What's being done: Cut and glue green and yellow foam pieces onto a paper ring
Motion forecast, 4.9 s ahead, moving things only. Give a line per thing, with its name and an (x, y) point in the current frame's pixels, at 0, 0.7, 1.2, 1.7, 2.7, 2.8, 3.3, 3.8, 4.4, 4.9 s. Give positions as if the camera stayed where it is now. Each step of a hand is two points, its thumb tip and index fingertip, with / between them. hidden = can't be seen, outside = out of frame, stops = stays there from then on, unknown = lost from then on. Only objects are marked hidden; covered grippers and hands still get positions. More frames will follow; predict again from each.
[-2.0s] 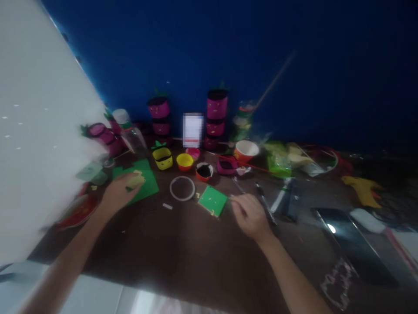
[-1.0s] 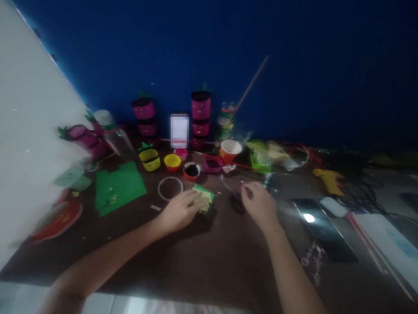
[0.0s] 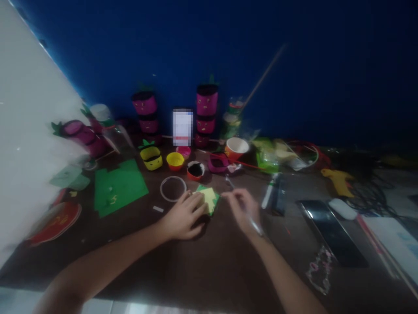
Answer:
silver and black pen: (251, 221) (228, 219) (228, 196) (232, 189) (228, 189) (228, 192) (225, 190) (223, 190) (225, 190) (226, 188)
left hand: (203, 224)/(208, 206) (205, 229)/(211, 213) (210, 234)/(213, 207) (212, 237)/(211, 211) (210, 235)/(210, 209) stops
right hand: (230, 194)/(229, 194) (211, 202)/(207, 203) (204, 182)/(209, 191) (202, 179)/(211, 191) (203, 185)/(210, 197) (203, 185)/(210, 198) (202, 186)/(208, 198) (201, 187)/(208, 198) (202, 187)/(209, 198) (204, 185)/(211, 196)

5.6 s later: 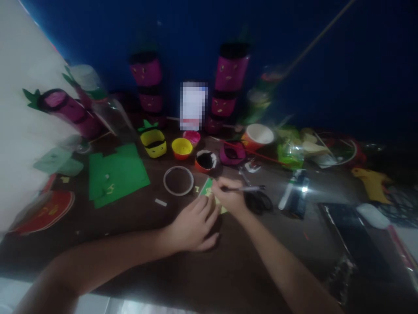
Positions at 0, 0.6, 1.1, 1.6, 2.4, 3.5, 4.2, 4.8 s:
pale yellow foam sheet: (216, 200) (219, 199) (217, 209) (207, 187) (205, 185) (210, 193) (207, 197) (207, 200)
silver and black pen: (243, 188) (260, 206) (253, 231) (253, 231) (253, 231) hidden hidden hidden
black-handled scissors: (254, 195) (254, 195) (254, 195) (267, 204) (282, 236) (260, 244) (260, 248) (255, 251)
left hand: (219, 236)/(220, 206) (215, 230)/(221, 206) (207, 214)/(218, 211) (191, 192)/(207, 185) (202, 188)/(198, 168) (206, 197)/(212, 191) (208, 200)/(211, 193) (208, 203)/(210, 193)
right hand: (213, 181)/(222, 195) (241, 181)/(235, 175) (253, 204)/(238, 193) (259, 198)/(262, 201) (238, 204)/(237, 205) (230, 221)/(233, 231) (239, 223)/(239, 237) (237, 229)/(237, 235)

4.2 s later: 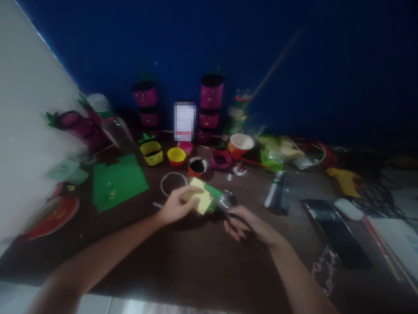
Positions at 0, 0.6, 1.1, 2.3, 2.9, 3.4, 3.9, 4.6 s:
pale yellow foam sheet: (199, 196) (199, 199) (198, 200) (198, 199) (198, 196) (198, 194) (199, 191) (202, 188)
left hand: (200, 199)/(202, 193) (200, 201)/(202, 194) (201, 204)/(201, 196) (200, 203)/(198, 194) (200, 201)/(196, 190) (198, 197)/(192, 180) (196, 193)/(188, 178) (199, 201)/(197, 184)
right hand: (225, 215)/(228, 230) (224, 221)/(226, 229) (218, 217)/(220, 229) (217, 218)/(221, 228) (218, 217)/(225, 229) (217, 219)/(226, 230) stops

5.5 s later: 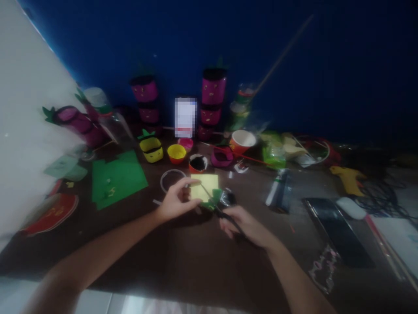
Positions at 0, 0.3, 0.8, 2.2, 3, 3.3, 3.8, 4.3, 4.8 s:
left hand: (201, 201)/(199, 184) (201, 201)/(200, 184) (201, 201)/(201, 184) (200, 200)/(201, 183) (197, 194)/(198, 184) (197, 193)/(197, 183) stops

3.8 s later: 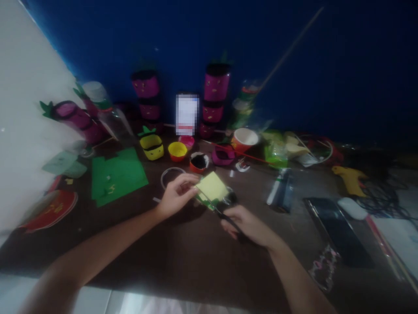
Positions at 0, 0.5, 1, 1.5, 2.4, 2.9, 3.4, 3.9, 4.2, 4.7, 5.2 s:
pale yellow foam sheet: (212, 188) (213, 189) (212, 188) (214, 192) (205, 181) (206, 182) (208, 187) (207, 188) stops
left hand: (198, 189)/(198, 183) (198, 189)/(197, 185) (199, 189)/(201, 185) (200, 191)/(203, 185) (192, 183)/(195, 178) (198, 191)/(200, 182) (199, 194)/(201, 183) (200, 194)/(202, 183) (199, 192)/(202, 182) (197, 189)/(202, 181) (196, 187)/(201, 179)
right hand: (217, 222)/(231, 231) (217, 222)/(232, 231) (216, 222)/(231, 232) (216, 223)/(232, 232) (218, 223)/(230, 234) (217, 219)/(222, 233) (217, 219)/(222, 232) (215, 219)/(222, 232) (215, 220)/(222, 232) (214, 221)/(223, 233) (213, 222)/(225, 234)

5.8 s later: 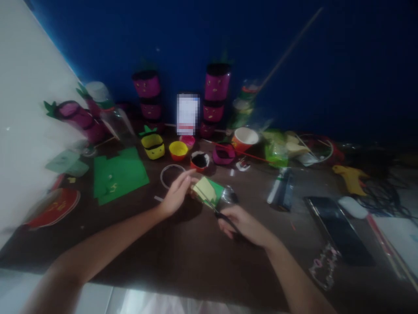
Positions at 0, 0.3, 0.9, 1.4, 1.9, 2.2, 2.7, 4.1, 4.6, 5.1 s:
pale yellow foam sheet: (205, 190) (208, 190) (209, 189) (207, 185) (207, 183) (205, 183) (203, 183) (203, 183) (202, 181) (201, 187)
left hand: (191, 176)/(197, 171) (196, 182)/(203, 181) (199, 186)/(200, 181) (201, 190)/(198, 180) (201, 192)/(196, 178) (201, 191)/(195, 179) (201, 195)/(198, 178) (202, 198)/(199, 181) (197, 189)/(197, 183) (200, 197)/(202, 192)
right hand: (214, 222)/(225, 232) (216, 223)/(226, 233) (214, 222)/(228, 232) (215, 221)/(227, 230) (218, 219)/(227, 229) (217, 220)/(226, 229) (217, 216)/(223, 228) (215, 215)/(218, 227) (217, 212)/(217, 222) (222, 212)/(215, 221)

